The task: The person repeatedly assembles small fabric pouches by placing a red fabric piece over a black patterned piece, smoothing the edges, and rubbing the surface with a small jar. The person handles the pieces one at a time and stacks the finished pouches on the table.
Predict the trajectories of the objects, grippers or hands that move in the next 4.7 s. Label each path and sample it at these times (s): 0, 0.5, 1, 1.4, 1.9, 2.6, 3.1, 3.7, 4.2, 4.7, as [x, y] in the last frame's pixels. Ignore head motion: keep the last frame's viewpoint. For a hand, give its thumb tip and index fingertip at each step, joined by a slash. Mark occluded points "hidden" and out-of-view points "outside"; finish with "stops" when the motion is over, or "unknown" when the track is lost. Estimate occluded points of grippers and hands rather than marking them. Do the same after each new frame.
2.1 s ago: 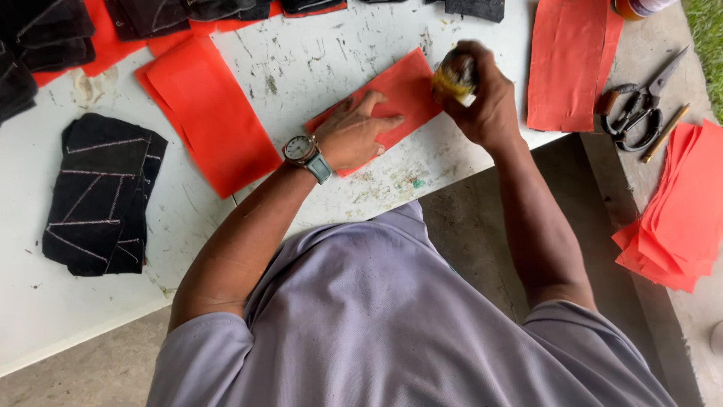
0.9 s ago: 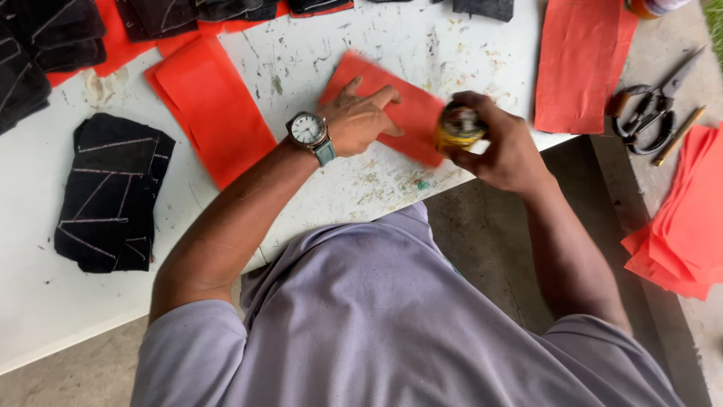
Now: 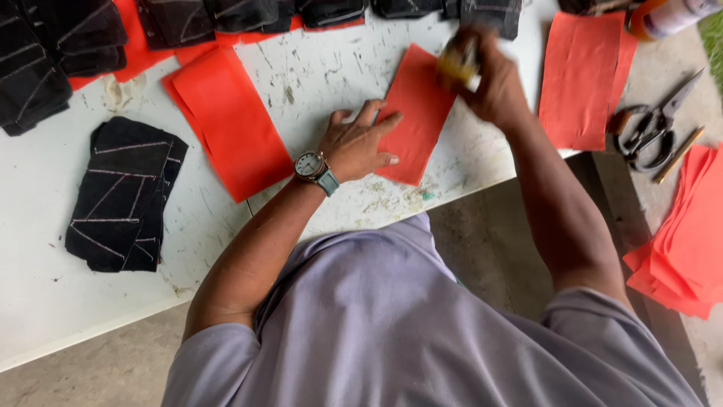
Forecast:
small yellow jar: [460, 61] [434, 122] [407, 172] [428, 154] [455, 97] [429, 119] [408, 168] [461, 66] [445, 68] [430, 37]
red-lined black pouch piece: [415, 113] [415, 106] [416, 104] [414, 103] [412, 103] [412, 105] [416, 98] [413, 115] stops
left hand: [394, 163]/[397, 115] [391, 157]/[394, 107] [389, 148]/[397, 107] [389, 149]/[393, 112] [388, 151]/[393, 113] [389, 151]/[392, 112] [388, 148]/[393, 110] [387, 155]/[395, 114] stops
right hand: [447, 72]/[466, 24] [446, 120]/[449, 74] [418, 175]/[409, 132] [422, 172]/[422, 128] [438, 126]/[449, 80] [428, 126]/[433, 78] [413, 186]/[402, 139] [450, 79]/[468, 42] [438, 77]/[449, 38] [415, 67]/[422, 23]

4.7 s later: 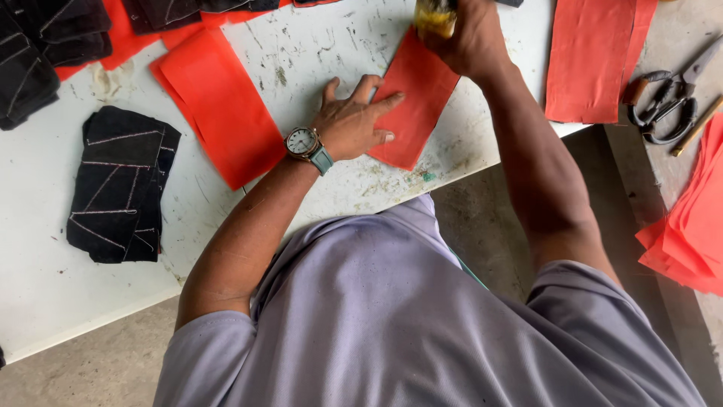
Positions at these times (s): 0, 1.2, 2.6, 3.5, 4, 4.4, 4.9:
small yellow jar: [435, 16] [365, 81] [338, 46] stops
red-lined black pouch piece: [415, 96] [423, 81] [415, 139] [413, 116] [404, 120] [470, 88] [598, 36]
red-lined black pouch piece: [587, 60] [587, 60] [591, 32] [634, 32] [634, 32] [634, 32] hidden
left hand: [391, 140]/[400, 98] [416, 194]/[412, 152] [386, 197]/[386, 179] [333, 122]/[346, 111] [315, 125]/[327, 113] [340, 149]/[342, 118] [288, 171]/[277, 151]
right hand: [419, 49]/[426, 1] [364, 114]/[350, 57] [585, 77]/[619, 25] [539, 72]/[569, 26] [476, 116]/[477, 61] [540, 91]/[536, 82] [591, 113]/[589, 79]

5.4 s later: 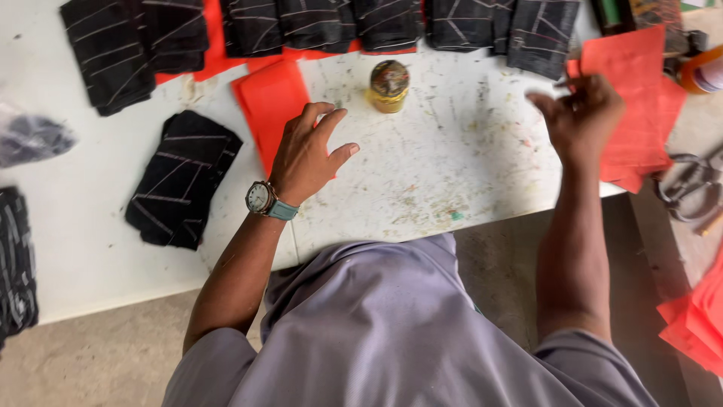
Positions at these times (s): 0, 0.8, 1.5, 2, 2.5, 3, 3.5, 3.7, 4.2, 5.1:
black stitched piece: [542, 36] [515, 89] [436, 146] [384, 149] stops
left hand: [355, 151]/[342, 113] [399, 135]/[393, 91] [370, 171]/[391, 165] [311, 148]/[306, 146] [311, 148]/[306, 141] [321, 154]/[316, 145] [318, 150]/[316, 144] [313, 142]/[317, 143] [318, 146]/[322, 151] [313, 138]/[322, 141]
right hand: [530, 100]/[560, 85] [607, 72]/[596, 60] [498, 153]/[494, 143] [433, 158]/[419, 150] [320, 146]/[325, 124] [333, 151]/[324, 122] [332, 150]/[327, 121] [330, 149]/[327, 118] [322, 149]/[327, 124] [331, 150]/[339, 114]

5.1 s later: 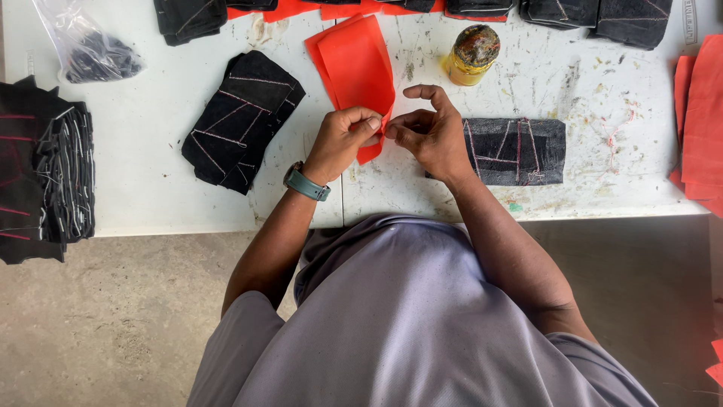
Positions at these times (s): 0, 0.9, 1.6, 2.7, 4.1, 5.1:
red fabric sheet: [358, 74] [356, 76] [321, 37] [215, 6] [489, 92] [499, 146]
red fabric sheet: hidden [388, 123] [366, 102] [361, 97] [349, 73] [349, 73]
left hand: [376, 119]/[383, 122] [358, 114]/[360, 118] [259, 36]/[263, 35] outside [346, 60]/[401, 61] [428, 165]/[413, 127]
right hand: [393, 134]/[408, 97] [451, 130]/[433, 98] [392, 158]/[381, 124] [401, 122]/[377, 85] [549, 134]/[545, 121] [557, 180]/[579, 162]

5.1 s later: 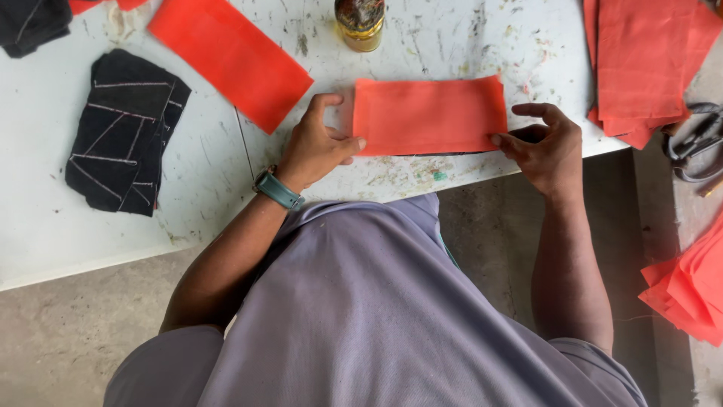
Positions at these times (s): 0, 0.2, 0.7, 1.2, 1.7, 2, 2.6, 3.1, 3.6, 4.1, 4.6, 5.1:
red fabric sheet: [429, 116] [431, 126] [431, 121] [433, 120] [436, 120] [434, 120] [430, 119] [427, 116] [427, 132] [417, 131] stops
left hand: [362, 146]/[340, 105] [368, 152]/[342, 106] [367, 151]/[345, 107] [368, 149]/[348, 107] [373, 151]/[345, 119] [367, 153]/[350, 123] [411, 180]/[418, 151] [354, 174]/[351, 141] [424, 102]/[420, 83] [407, 91]/[398, 94] [398, 109]/[387, 105] [397, 102]/[387, 95]
right hand: [494, 141]/[515, 118] [495, 145]/[519, 120] [492, 145]/[514, 120] [495, 144]/[518, 120] [495, 149]/[548, 102] [498, 151]/[529, 130] [437, 183]/[441, 150] [490, 173]/[495, 134] [440, 104]/[443, 89] [436, 103]/[444, 94] stops

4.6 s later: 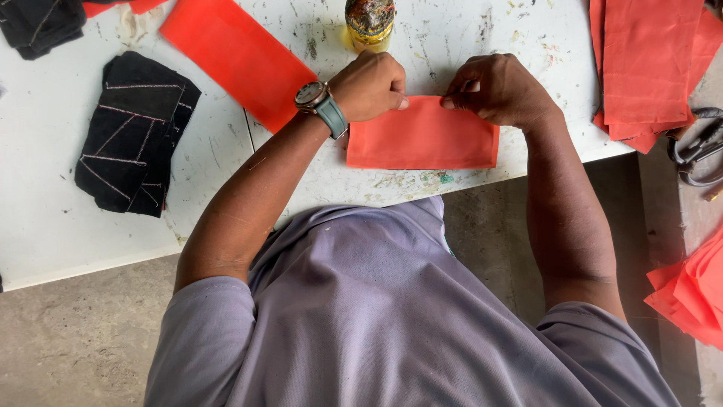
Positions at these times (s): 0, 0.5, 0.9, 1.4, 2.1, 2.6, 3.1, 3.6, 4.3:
red fabric sheet: [424, 133] [419, 131] [425, 126] [427, 120] [425, 120] [424, 122] [426, 121] [427, 121] [411, 110]
left hand: [402, 105]/[391, 101] [401, 98]/[391, 91] [403, 97]/[397, 72] [363, 85]/[353, 62] [357, 100]/[344, 103] [333, 90]/[321, 87] [336, 166]/[360, 143] [338, 162]/[355, 141] [457, 134]/[462, 131]
right hand: [444, 106]/[451, 97] [444, 104]/[452, 94] [443, 81]/[453, 61] [406, 129]/[401, 107] [393, 140]/[388, 105] [392, 140]/[373, 108] [393, 139]/[372, 103] [365, 130]/[354, 87] [482, 95]/[506, 58]

